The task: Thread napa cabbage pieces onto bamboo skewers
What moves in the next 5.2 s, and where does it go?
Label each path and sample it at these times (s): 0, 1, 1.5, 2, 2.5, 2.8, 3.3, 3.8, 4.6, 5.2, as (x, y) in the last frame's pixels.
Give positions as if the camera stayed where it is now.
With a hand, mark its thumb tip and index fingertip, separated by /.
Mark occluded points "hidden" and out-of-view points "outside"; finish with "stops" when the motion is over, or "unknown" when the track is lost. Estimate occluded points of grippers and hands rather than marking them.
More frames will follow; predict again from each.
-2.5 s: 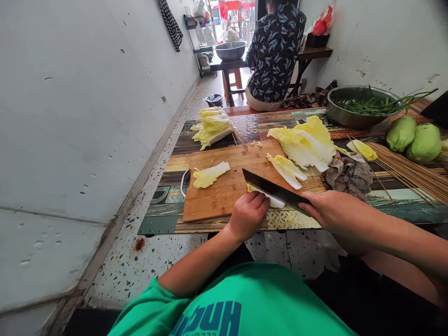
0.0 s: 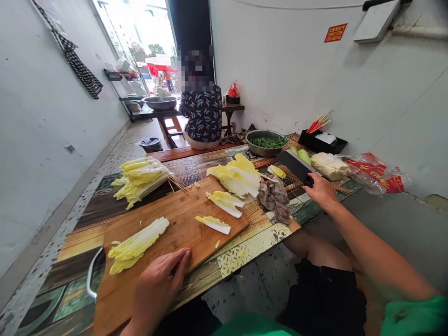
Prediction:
black kitchen knife: (300, 171) (285, 172) (292, 178) stops
bamboo skewer: hidden hidden hidden hidden hidden (239, 178) (269, 248) (263, 251) (244, 244) (243, 229)
small yellow cabbage heart: (277, 172) (277, 172) (267, 169) (250, 156) (204, 199) (189, 205) stops
small napa cabbage leaf: hidden hidden hidden hidden hidden hidden hidden (200, 193) (215, 264) (216, 292)
left hand: (190, 255)/(190, 253) (190, 255)/(191, 252) (190, 254)/(191, 253) (188, 252)/(192, 253) (189, 252)/(193, 254) (193, 241)/(196, 241) (211, 200)/(211, 195) (199, 190)/(196, 186) (210, 253)/(212, 253) (216, 277)/(231, 279)
right hand: (303, 184)/(307, 177) (291, 182)/(293, 176) (265, 172)/(268, 167) (248, 164)/(249, 159) (202, 191)/(203, 188) (230, 183)/(228, 191) (270, 272)/(256, 287) (274, 267)/(261, 268) (235, 268)/(231, 258) (228, 269)/(224, 264)

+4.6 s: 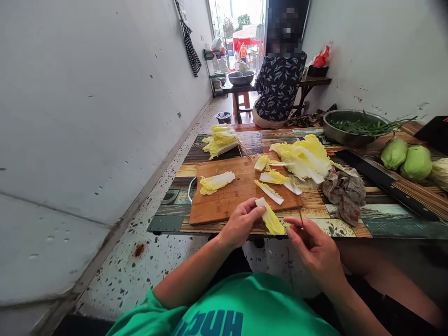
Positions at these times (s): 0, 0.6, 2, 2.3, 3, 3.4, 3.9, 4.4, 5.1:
bamboo skewer: (300, 215) (303, 202) (291, 235) (293, 236) (291, 241) (286, 238) (324, 237) (328, 243) (305, 241)
small napa cabbage leaf: (270, 217) (268, 234) (256, 220) (257, 221) (258, 224) (271, 234) (307, 233) (313, 240) (291, 237)
broad napa cabbage piece: (280, 180) (280, 180) (280, 180) (280, 180) (280, 180) (280, 180) (280, 180) (276, 191) (268, 215)
left hand: (270, 205)/(267, 209) (274, 222)/(281, 233) (260, 214)/(262, 215) (263, 217)/(265, 217) (268, 221)/(266, 229) (281, 234)/(273, 245) (270, 195)/(275, 193) (271, 169)/(272, 172) (274, 223)/(267, 213)
right hand: (287, 228)/(283, 220) (280, 225)/(275, 222) (317, 266)/(299, 240) (318, 269)/(301, 241) (315, 275)/(298, 246) (303, 261)/(286, 243) (334, 253)/(327, 248) (342, 262)/(334, 254) (319, 257)/(310, 248)

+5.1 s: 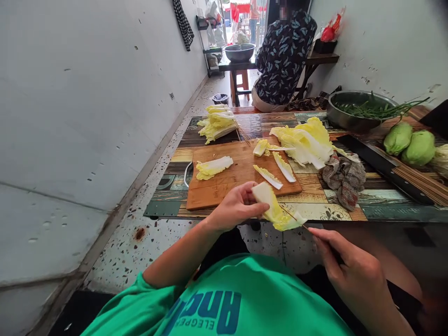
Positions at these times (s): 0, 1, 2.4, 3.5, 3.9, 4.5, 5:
bamboo skewer: (304, 226) (300, 223) (311, 232) (312, 230) (315, 237) (313, 236) (306, 225)
small napa cabbage leaf: (290, 222) (288, 230) (300, 244) (300, 242) (303, 248) (299, 248) (293, 233)
broad napa cabbage piece: (268, 201) (259, 206) (265, 213) (274, 223) (270, 218) (271, 219) (272, 203)
left hand: (274, 209)/(267, 199) (267, 196)/(268, 198) (274, 202)/(273, 203) (283, 212)/(280, 215) (281, 207)/(278, 210) (281, 209)/(279, 211) (277, 202)/(277, 193)
right hand: (318, 241)/(309, 232) (321, 243)/(307, 229) (337, 262)/(322, 243) (336, 254)/(321, 239) (339, 265)/(325, 246) (335, 258)/(319, 243) (317, 238)/(307, 229)

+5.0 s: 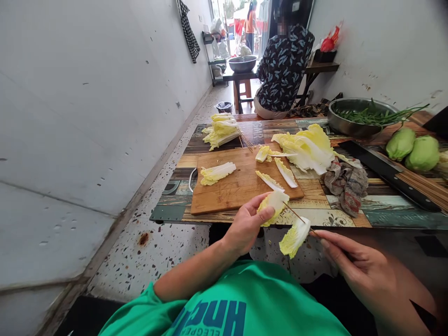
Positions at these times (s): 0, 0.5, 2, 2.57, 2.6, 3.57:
bamboo skewer: (308, 230) (296, 223) (287, 220) (290, 224) (289, 224) (295, 213)
small napa cabbage leaf: (295, 237) (282, 231) (275, 224) (275, 231) (275, 229) (283, 205)
broad napa cabbage piece: (273, 207) (268, 196) (267, 199) (269, 205) (269, 207) (278, 194)
left hand: (278, 206)/(279, 197) (273, 193)/(272, 199) (274, 193)/(273, 197) (277, 198)/(276, 204) (278, 199)/(276, 205) (275, 206)/(264, 173)
right hand: (319, 243)/(309, 233) (309, 242)/(299, 231) (293, 240)/(286, 233) (297, 237)/(287, 232) (296, 237)/(288, 231) (305, 226)/(290, 223)

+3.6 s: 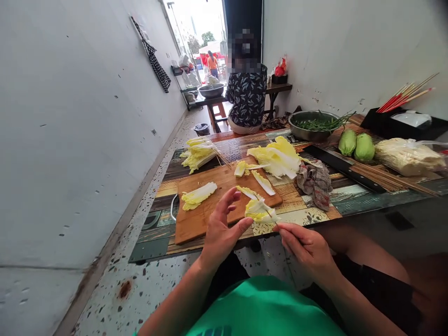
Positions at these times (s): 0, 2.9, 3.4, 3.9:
bamboo skewer: (273, 220) hidden (293, 252) (299, 276)
small napa cabbage leaf: (262, 216) hidden (287, 247) (293, 267)
broad napa cabbage piece: (255, 206) hidden (270, 241) (272, 260)
left hand: (253, 218)/(240, 189) (275, 289)/(268, 300) (254, 254)/(258, 232) (265, 258)/(263, 264)

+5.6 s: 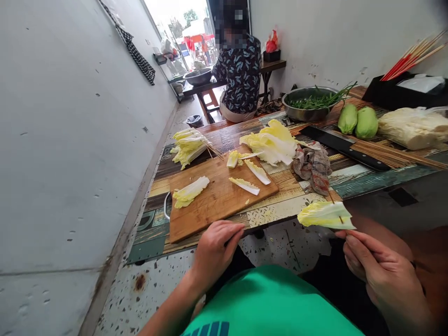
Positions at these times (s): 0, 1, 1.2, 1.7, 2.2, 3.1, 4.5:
bamboo skewer: (339, 219) (308, 227) (311, 228) (304, 224) (296, 219) (281, 219) (283, 221)
small napa cabbage leaf: (326, 219) (299, 227) (299, 225) (291, 222) (283, 219) (272, 226) (274, 232)
broad napa cabbage piece: (322, 210) (295, 220) (295, 218) (287, 216) (278, 214) (268, 220) (269, 226)
narrow napa cabbage strip: (244, 185) (237, 185) (240, 178) (226, 180) stops
slender napa cabbage piece: (191, 191) (191, 191) (191, 191) (198, 188) (206, 200) (225, 219) (228, 209)
left hand: (240, 230)/(246, 226) (242, 187)/(244, 181) (243, 184)/(243, 173) (205, 191)/(204, 184) (214, 190)/(220, 190) (232, 203)/(238, 204) (237, 205)/(245, 207)
right hand: (345, 239)/(335, 232) (319, 243)/(310, 239) (318, 247)/(311, 240) unknown

